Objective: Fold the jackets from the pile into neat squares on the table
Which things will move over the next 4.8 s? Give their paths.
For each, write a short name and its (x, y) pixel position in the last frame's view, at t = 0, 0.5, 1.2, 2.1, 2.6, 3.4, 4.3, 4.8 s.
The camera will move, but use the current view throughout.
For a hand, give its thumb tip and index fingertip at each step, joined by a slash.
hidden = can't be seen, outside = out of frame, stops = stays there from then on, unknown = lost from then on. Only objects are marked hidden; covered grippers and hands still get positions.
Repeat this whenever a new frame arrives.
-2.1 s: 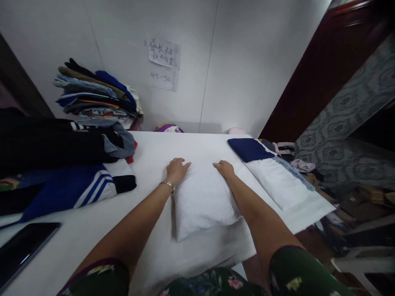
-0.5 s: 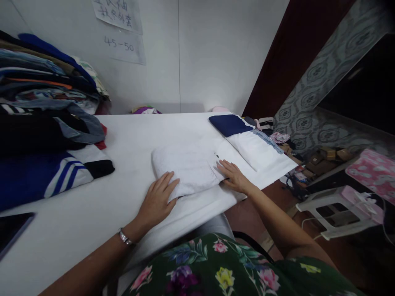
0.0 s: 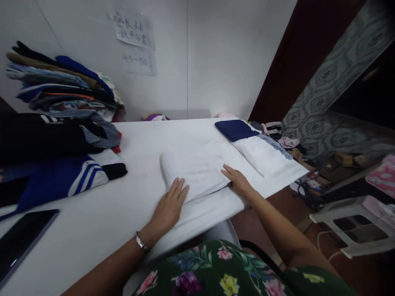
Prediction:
folded white jacket: (194, 173) (195, 175) (194, 174) (196, 170) (196, 175) (204, 157) (238, 123) (237, 126)
left hand: (174, 204)/(188, 188) (194, 179)/(190, 164) (173, 165)/(166, 161) (176, 158)/(176, 157) (176, 164)/(175, 162) (171, 166)/(176, 167) unknown
right hand: (234, 181)/(221, 171) (205, 171)/(204, 157) (229, 174)/(231, 164) (225, 175)/(211, 179) (224, 173)/(207, 172) (223, 152)/(220, 151) (245, 124)/(244, 126) (244, 126)/(244, 127)

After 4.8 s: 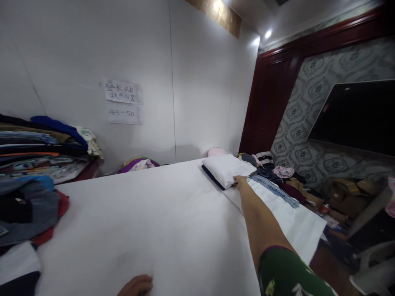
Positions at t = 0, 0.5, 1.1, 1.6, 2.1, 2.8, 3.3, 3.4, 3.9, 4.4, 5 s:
black striped jacket with denim collar: (19, 214) (19, 214) (19, 214) hidden hidden (72, 285) (160, 281) (159, 284) outside outside outside

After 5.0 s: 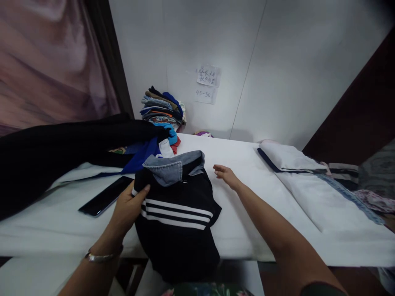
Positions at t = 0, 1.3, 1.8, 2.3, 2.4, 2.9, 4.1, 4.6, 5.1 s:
black striped jacket with denim collar: (179, 218) (236, 181) (226, 163) (223, 159) (219, 166) (214, 173) (221, 167) (219, 170) (220, 178)
left hand: (152, 184)/(150, 181) (169, 86)/(166, 76) unknown

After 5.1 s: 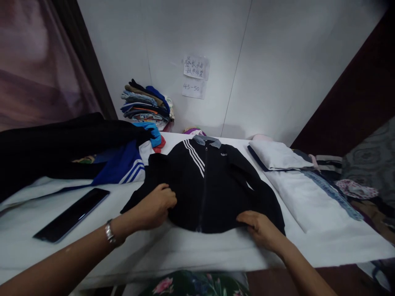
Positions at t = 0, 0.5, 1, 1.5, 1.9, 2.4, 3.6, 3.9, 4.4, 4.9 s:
black striped jacket with denim collar: (204, 187) (202, 199) (202, 199) (200, 200) (199, 200) (199, 202) (189, 195) (186, 200) (184, 193) (180, 192)
left hand: (164, 211)/(170, 215) (155, 197)/(153, 191) (133, 193)/(132, 192) (148, 198)/(148, 192) (186, 200)/(187, 198) (203, 184)/(209, 189) (186, 134)/(190, 140) (198, 161)/(196, 163) (209, 196)/(204, 195) (203, 197)/(200, 192)
right hand: (254, 228)/(234, 219) (258, 212)/(254, 204) (261, 207)/(260, 200) (275, 205)/(279, 199) (295, 183)/(292, 178) (241, 207)/(235, 195) (195, 233)/(189, 217) (219, 223)/(213, 212) (235, 254)/(233, 231) (235, 245)/(233, 217)

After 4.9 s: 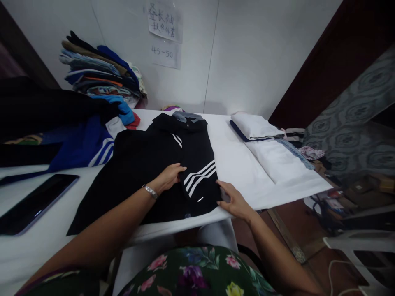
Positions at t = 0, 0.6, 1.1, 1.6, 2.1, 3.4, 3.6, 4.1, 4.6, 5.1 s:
black striped jacket with denim collar: (164, 166) (162, 169) (162, 170) (159, 175) (160, 178) (163, 171) (162, 169) stops
left hand: (188, 168)/(185, 165) (187, 168)/(186, 166) (190, 183)/(185, 168) (192, 184)/(192, 185) (189, 187)/(190, 188) (189, 182)/(182, 181) stops
right hand: (220, 201)/(217, 181) (221, 204)/(215, 196) (216, 211)/(211, 202) (213, 204)/(211, 209) (196, 155)/(198, 147) (209, 154)/(209, 149) (218, 165)/(218, 160) (219, 196)/(220, 180) (226, 211)/(222, 207) (209, 211)/(203, 195)

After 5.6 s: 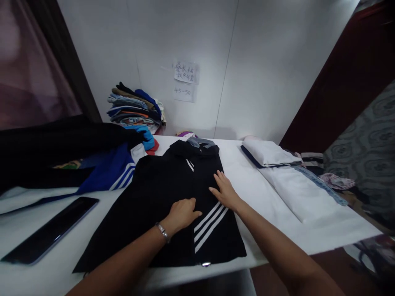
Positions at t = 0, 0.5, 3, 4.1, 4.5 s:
black striped jacket with denim collar: (176, 200) (183, 204) (181, 204) (187, 205) (186, 202)
left hand: (200, 212)/(194, 212) (191, 160)/(187, 159) (227, 243)/(229, 237) (195, 161)/(195, 160) (204, 172)/(201, 166)
right hand: (210, 188)/(213, 174) (206, 181)/(211, 173) (219, 158)/(222, 149) (207, 178)/(209, 170) (207, 157)/(212, 151)

